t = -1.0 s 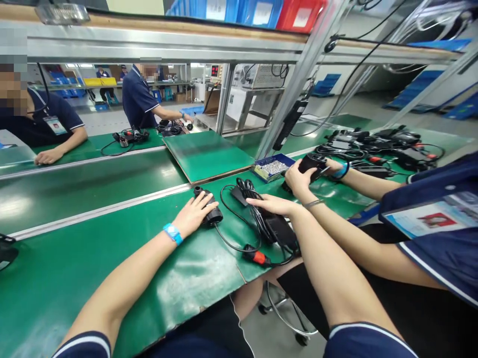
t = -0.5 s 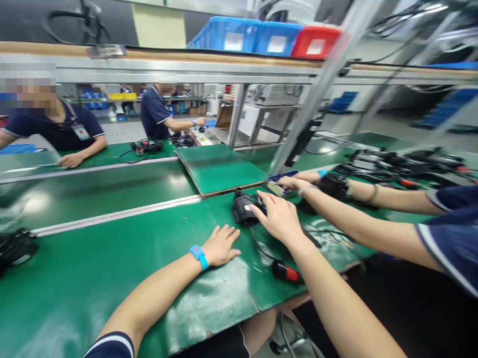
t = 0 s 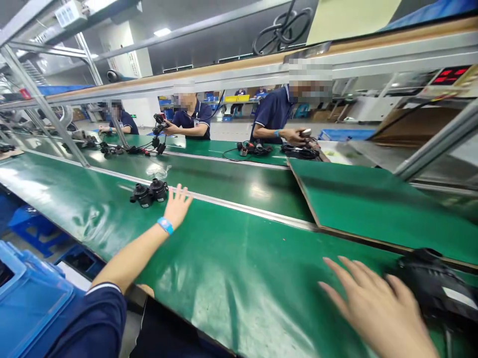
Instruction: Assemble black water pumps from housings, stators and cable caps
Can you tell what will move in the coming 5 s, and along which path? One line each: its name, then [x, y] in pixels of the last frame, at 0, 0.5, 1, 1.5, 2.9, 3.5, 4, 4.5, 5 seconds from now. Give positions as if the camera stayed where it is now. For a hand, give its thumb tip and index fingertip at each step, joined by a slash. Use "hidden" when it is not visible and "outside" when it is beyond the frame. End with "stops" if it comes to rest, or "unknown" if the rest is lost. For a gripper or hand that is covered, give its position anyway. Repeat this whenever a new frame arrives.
black pump housing with white label: [158, 189] [158, 187] [206, 235] [217, 241] [217, 241] [217, 241] [217, 241] [217, 241] [228, 263]
steel stator with copper windings: hidden hidden hidden hidden [335, 192] [366, 179] hidden outside [262, 262]
black cable cap: hidden hidden hidden hidden hidden hidden hidden [433, 288] [288, 281]
left hand: [192, 209]/[196, 198] [179, 197]/[179, 190] [217, 220]/[210, 207] [211, 219]/[214, 217] [208, 229]/[217, 221] [208, 229]/[218, 221] [209, 228]/[217, 220] [216, 215]/[219, 218] [235, 275]/[222, 265]

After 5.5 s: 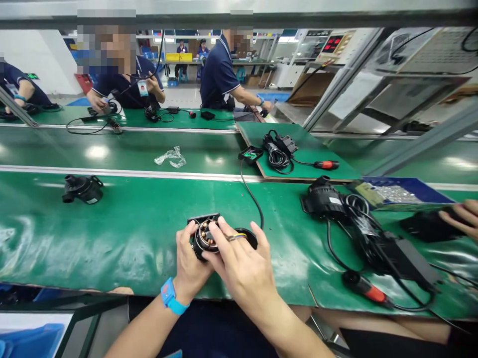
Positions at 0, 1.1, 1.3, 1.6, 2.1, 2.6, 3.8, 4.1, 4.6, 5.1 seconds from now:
black pump housing with white label: [205, 238] [207, 235] [210, 236] [205, 237] [202, 243] [205, 249] [213, 238] [208, 239] [206, 240] [217, 230]
steel stator with copper windings: [210, 235] [207, 234] [211, 234] [205, 232] [203, 239] [207, 245] hidden hidden hidden hidden
black cable cap: [245, 240] [245, 248] [244, 226] [223, 207] [217, 214] [211, 219] [208, 232] [196, 238] [196, 237] [233, 252]
left hand: [215, 245]/[192, 222] [216, 243]/[193, 212] [215, 246]/[211, 219] [212, 245]/[212, 237] [208, 246]/[207, 237] [209, 255]/[212, 238] [237, 254]/[232, 203] [220, 252]/[212, 225] [216, 256]/[202, 221] [231, 241]/[257, 239]
right hand: [207, 250]/[205, 226] [280, 266]/[241, 208] [247, 246]/[249, 200] [232, 222]/[250, 186] [208, 224]/[223, 183] [208, 236]/[204, 199] [218, 253]/[205, 204] [212, 260]/[212, 205] [210, 256]/[213, 216] [288, 253]/[286, 236]

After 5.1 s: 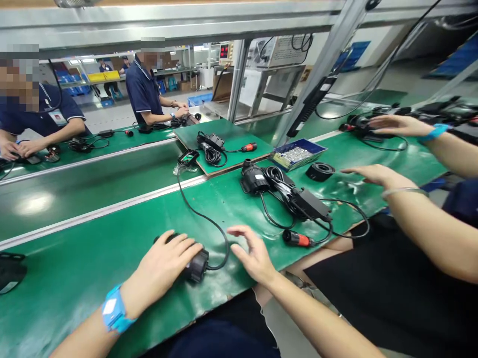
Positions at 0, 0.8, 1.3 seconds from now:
black pump housing with white label: [176, 251] [242, 207] [242, 207]
black cable cap: [196, 265] [254, 216] [254, 216]
left hand: [184, 259]/[204, 246] [185, 170]/[176, 167] [188, 163]/[187, 163]
right hand: [228, 248]/[226, 231] [214, 151]/[228, 136] unknown

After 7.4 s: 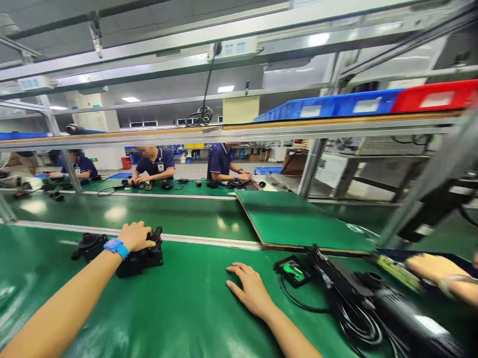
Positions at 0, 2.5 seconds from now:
round black pump housing: [90, 247] [159, 268]
pair of black pump housings with base plates: [140, 255] [165, 244]
left hand: [156, 239]/[150, 235] [169, 276]/[151, 252]
right hand: [229, 281]/[226, 271] [273, 273]/[272, 257]

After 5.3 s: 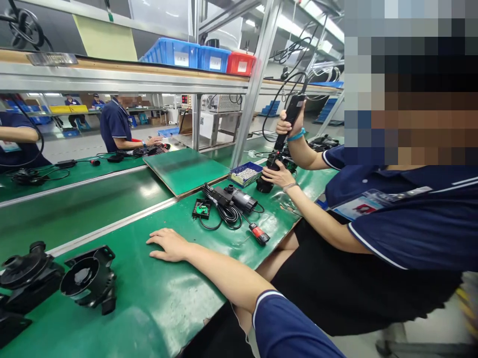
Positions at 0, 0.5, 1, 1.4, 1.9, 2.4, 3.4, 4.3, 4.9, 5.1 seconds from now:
round black pump housing: [90, 279] [90, 279] [90, 280] [96, 278] stops

